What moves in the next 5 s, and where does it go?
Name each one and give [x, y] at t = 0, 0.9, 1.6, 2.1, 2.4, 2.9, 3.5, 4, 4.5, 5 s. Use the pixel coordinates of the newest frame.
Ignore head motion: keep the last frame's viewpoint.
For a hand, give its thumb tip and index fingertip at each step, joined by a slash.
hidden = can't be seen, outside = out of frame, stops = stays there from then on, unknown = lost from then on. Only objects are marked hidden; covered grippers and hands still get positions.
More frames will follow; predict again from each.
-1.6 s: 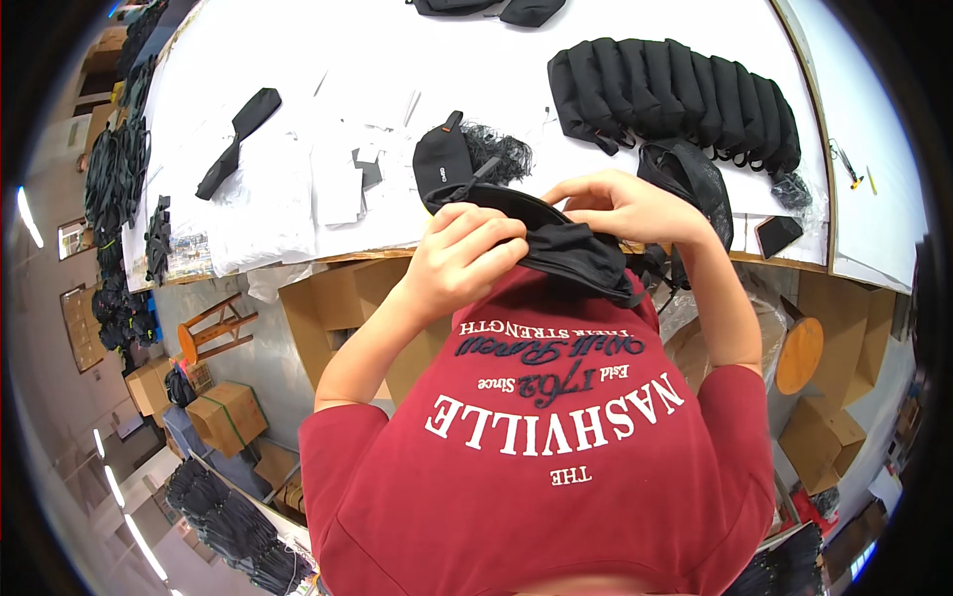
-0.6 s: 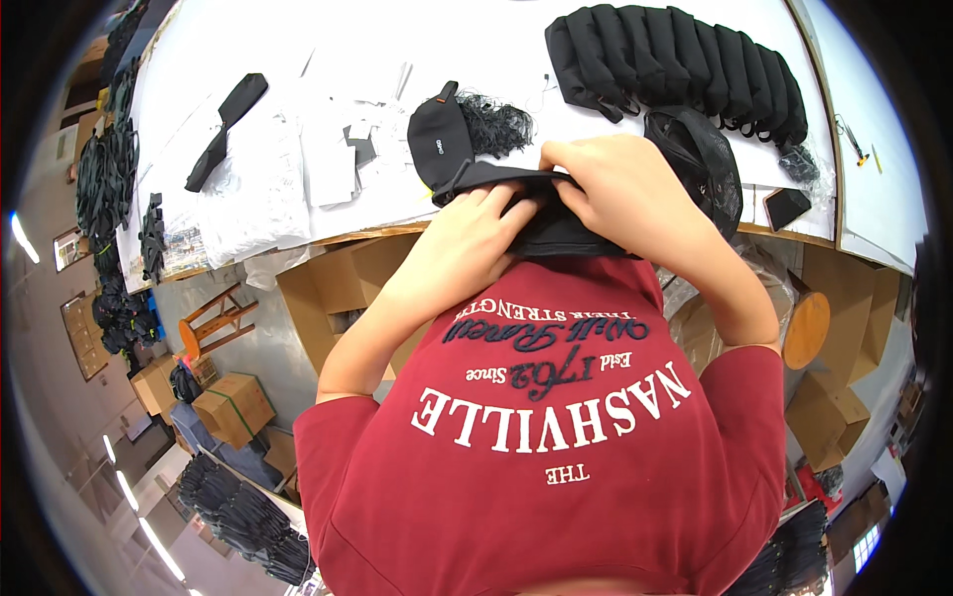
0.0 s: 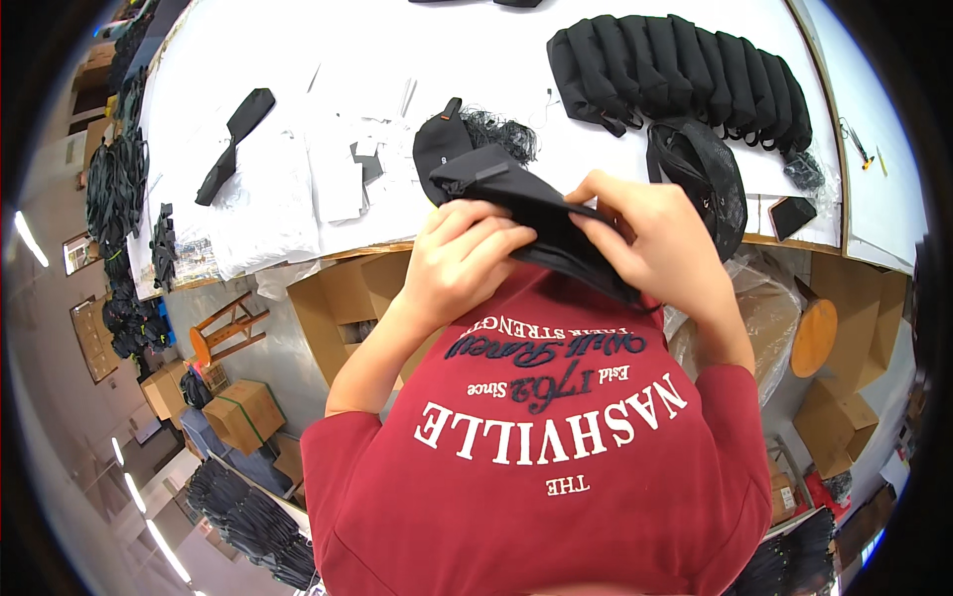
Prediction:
black zip pouch: [536, 221] [522, 245] [545, 221] [558, 205] [532, 201] [533, 175] [491, 142] [544, 193] [494, 167] [472, 158]
black and white hang tag: hidden [688, 200] [633, 126] hidden hidden hidden hidden hidden hidden hidden
left hand: [503, 250]/[523, 231] [504, 284]/[520, 263] [524, 257]/[517, 233] [541, 214]/[548, 204] [477, 137]/[480, 141] [397, 122]/[387, 123] [462, 129]/[463, 104] [530, 110]/[524, 97] [465, 78]/[474, 79] [442, 72]/[446, 75]
right hand: [586, 216]/[582, 200] [674, 222]/[674, 208] [649, 110]/[621, 120] [565, 194]/[582, 194] [581, 216]/[596, 199] [574, 198]/[585, 184] [576, 186]/[593, 188] [598, 99]/[600, 82] [560, 198]/[558, 190] [542, 229]/[535, 223]

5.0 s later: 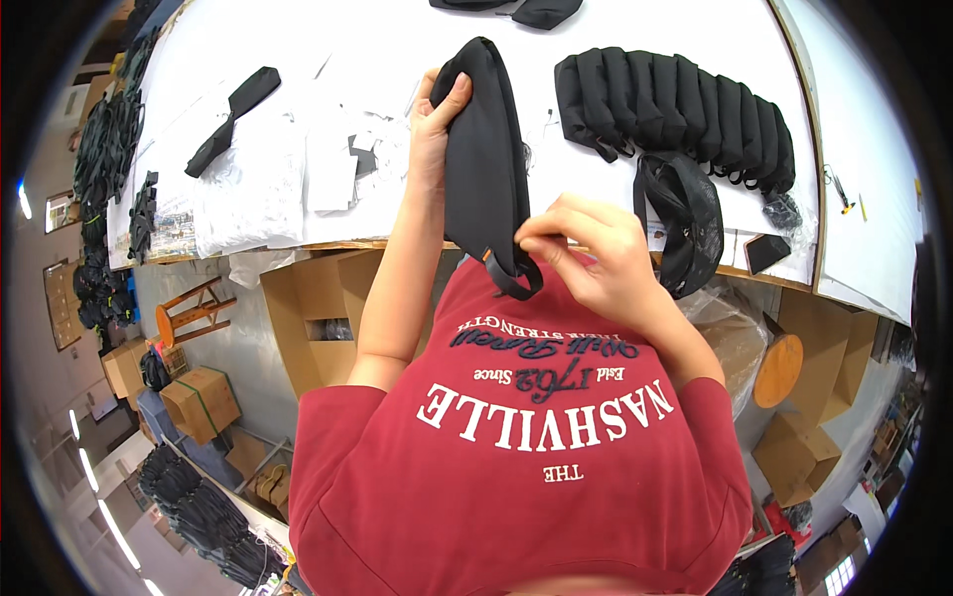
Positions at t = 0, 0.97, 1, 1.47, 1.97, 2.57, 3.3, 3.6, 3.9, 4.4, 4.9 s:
black zip pouch: [484, 161] [543, 178] [546, 180] [545, 172] [547, 183] [587, 192] [773, 145] [777, 131] [782, 148] stops
black zip pouch: [438, 155] [438, 155] [438, 155] [438, 155] [438, 155] [438, 155] [443, 168] [452, 154] [457, 136] [471, 137] [471, 137]
thin black tag string: [548, 122] [548, 122] [548, 122] [548, 122] [548, 122] [548, 122] [548, 122] [548, 122] [540, 129] [567, 173] [566, 171]
left hand: [465, 78]/[466, 81] [547, 185]/[539, 138] [544, 186]/[538, 139] [445, 119]/[447, 112] [508, 172]/[516, 129] [486, 141]/[495, 141] [423, 207]/[394, 200] [418, 188]/[408, 189] [413, 169]/[415, 167] [352, 190]/[328, 183] [348, 171]/[337, 177]
right hand: [539, 237]/[535, 230] [590, 180]/[603, 150] [590, 181]/[602, 153] [598, 186]/[612, 158] [536, 125]/[519, 126] [636, 200]/[625, 185] [768, 167]/[774, 151] [765, 146]/[773, 133] [544, 157]/[539, 148] [586, 186]/[588, 183] [569, 182]/[574, 180]

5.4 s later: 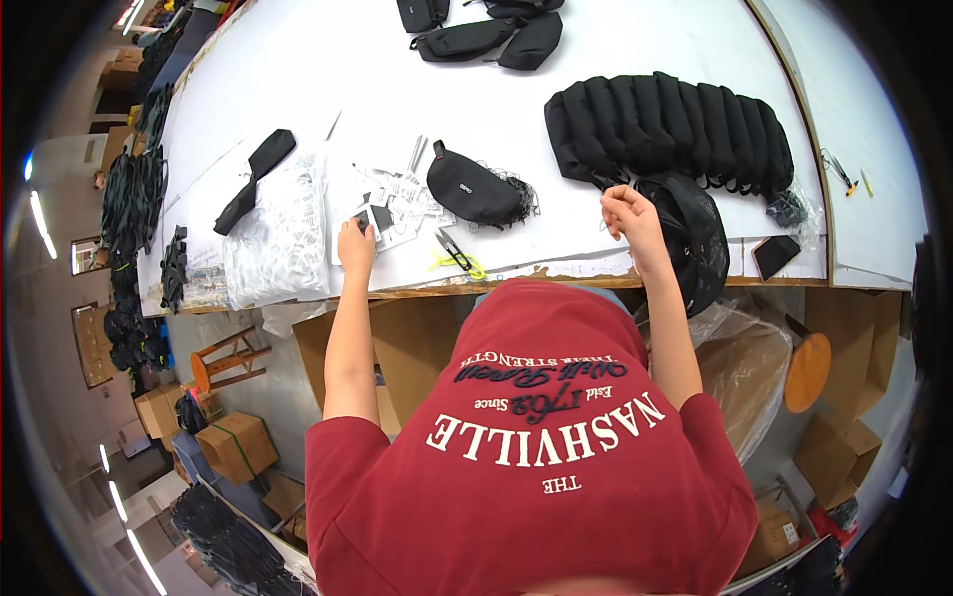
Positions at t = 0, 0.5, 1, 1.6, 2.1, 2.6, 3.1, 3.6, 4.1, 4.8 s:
black zip pouch: [472, 188] [472, 188] [472, 188] [472, 188] [472, 188] [472, 188] [472, 188] [472, 188] [474, 193] [531, 191]
black and white hang tag: [362, 221] [346, 203] [526, 232] [529, 236] [531, 233] [535, 234] [538, 248] [539, 269] [560, 247] [581, 218]
thin black tag string: [603, 218] [608, 206] [555, 213] [550, 224] [550, 216] [549, 211] [551, 220] [543, 229] [573, 208] [572, 190]
left hand: [368, 228]/[358, 221] [345, 204]/[339, 198] [526, 228]/[524, 203] [537, 234]/[539, 231] [535, 232]/[528, 205] [539, 240]/[538, 209] [546, 247]/[548, 213] [533, 235]/[538, 226] [442, 158]/[423, 157] [548, 230]/[540, 211]
right hand: [604, 198]/[604, 207] [617, 192]/[620, 194] [560, 214]/[555, 221] [556, 225]/[558, 199] [558, 225]/[564, 219] [554, 217]/[558, 216] [554, 225]/[555, 224] [547, 236]/[550, 236] [580, 210]/[573, 219] [575, 204]/[577, 204]

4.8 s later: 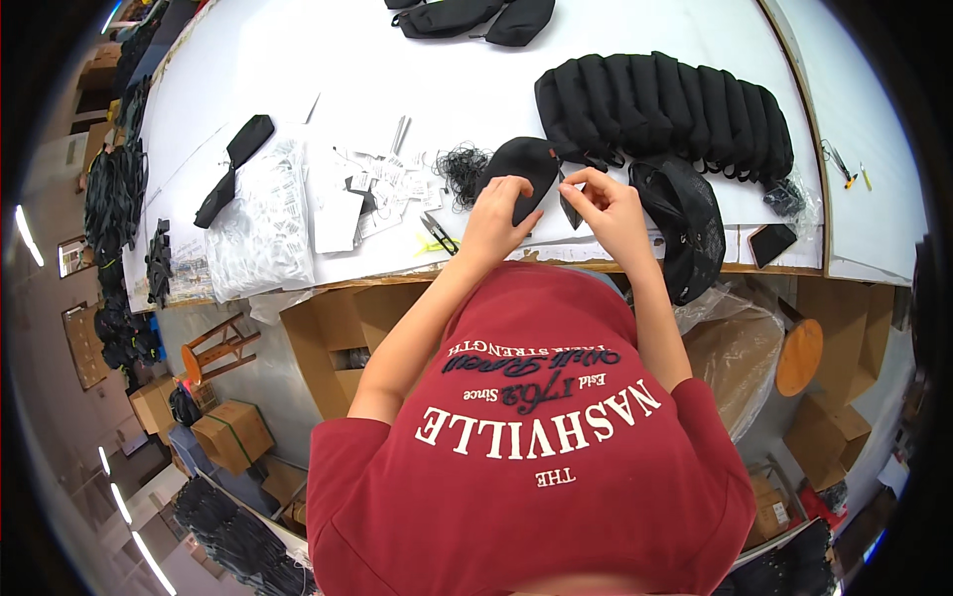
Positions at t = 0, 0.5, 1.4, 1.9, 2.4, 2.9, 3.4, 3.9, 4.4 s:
black zip pouch: [520, 176] [508, 179] [495, 221] [523, 240] [521, 239] [530, 248] [538, 256] [547, 253] [526, 255]
black and white hang tag: [572, 206] [608, 212] [535, 258] hidden hidden hidden hidden hidden [604, 292]
thin black tag string: [563, 177] [545, 197] [513, 234] [536, 238] [536, 251] [538, 259] hidden hidden hidden
left hand: [537, 215]/[529, 196] [565, 166]/[562, 150] [494, 242]/[495, 236] [512, 246]/[513, 241] [530, 257]/[528, 255] [530, 264]/[529, 262] [588, 328]/[588, 319] [518, 270]/[526, 258] [505, 280]/[499, 260]
right hand: [566, 191]/[568, 190] [617, 206]/[621, 205] [527, 248]/[527, 245] [558, 229]/[558, 218] [542, 248]/[546, 236] [541, 260]/[548, 242] [532, 266]/[537, 239] [571, 239]/[555, 227] [594, 287]/[574, 261]

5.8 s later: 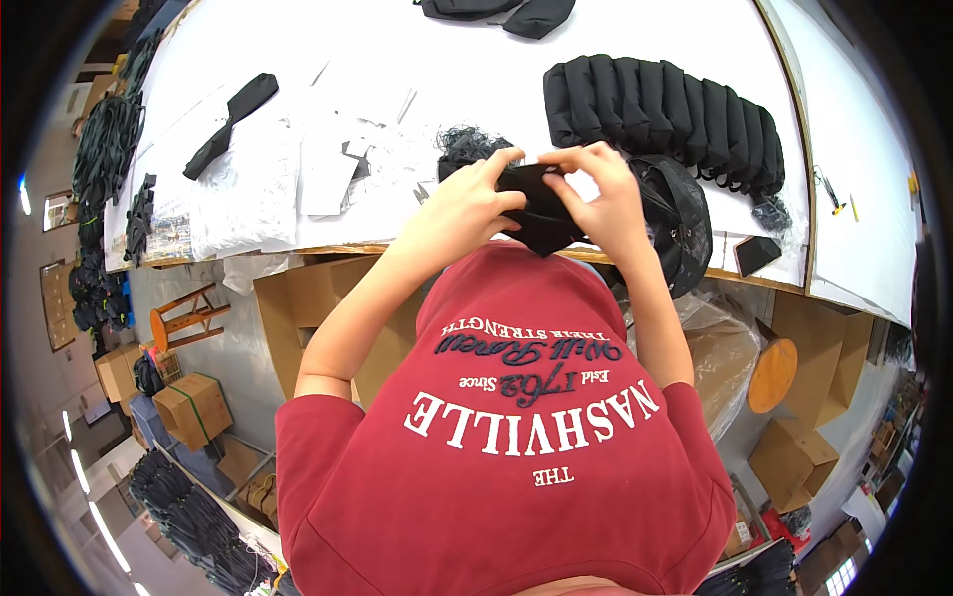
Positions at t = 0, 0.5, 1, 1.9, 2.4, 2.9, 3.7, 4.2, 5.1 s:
black zip pouch: [533, 203] [518, 205] [521, 202] [504, 178] [514, 209] [463, 165] [530, 164] [564, 191] [764, 96]
left hand: [515, 227]/[513, 208] [415, 157]/[401, 150] [416, 164]/[399, 149] [471, 152]/[474, 143] [507, 115]/[524, 110] [416, 74]/[446, 82] [488, 180]/[444, 113] [486, 153]/[488, 159] [617, 152]/[624, 140]
right hand: [554, 181]/[552, 161] [537, 229]/[544, 209] [541, 234]/[544, 217] [526, 213]/[537, 198] [536, 111]/[544, 96] [514, 228]/[517, 220] [565, 172]/[567, 126] [596, 200]/[587, 177] [757, 126]/[783, 122]

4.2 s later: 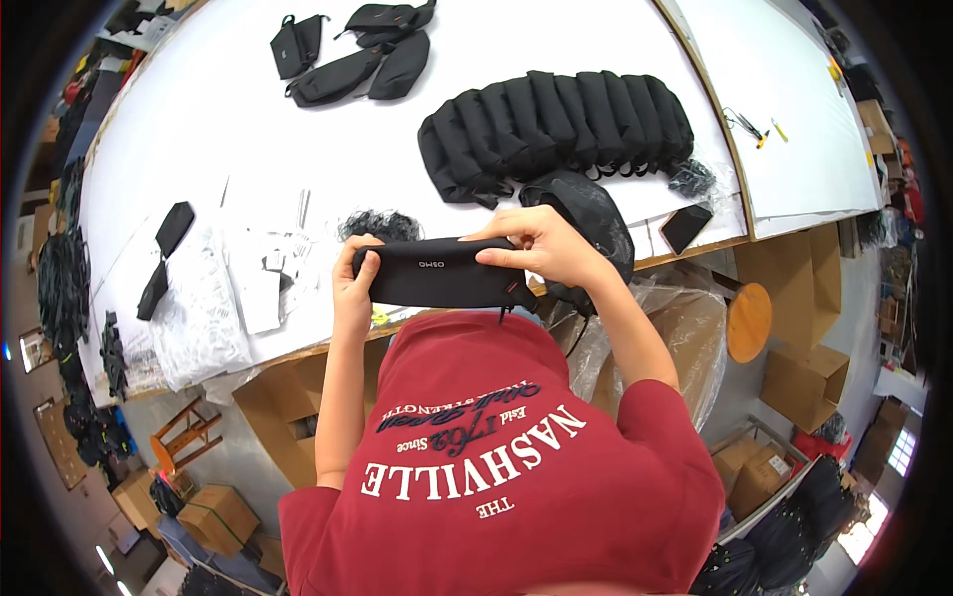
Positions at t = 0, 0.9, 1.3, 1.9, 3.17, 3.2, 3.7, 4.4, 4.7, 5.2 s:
black zip pouch: [441, 274] [642, 66] [575, 93] [560, 107] [542, 126] stops
thin black tag string: hidden hidden hidden hidden hidden hidden [365, 251] [385, 266] [399, 275] [425, 284]
left hand: [372, 249]/[379, 251] [503, 190]/[507, 174] [543, 177]/[548, 147] [544, 175]/[545, 135] [366, 240]/[362, 240] [363, 241]/[358, 242] [370, 258]/[364, 259] [381, 272]/[381, 272] [397, 279]/[395, 280] [410, 287]/[407, 289]
right hand: [482, 262]/[469, 241] [642, 102]/[670, 84] [581, 127]/[583, 117] [566, 148]/[582, 119] [471, 192]/[457, 190] [459, 206]/[446, 206] [434, 258]/[421, 263] [385, 252]/[384, 255] [399, 275]/[399, 270] [455, 262]/[455, 252]

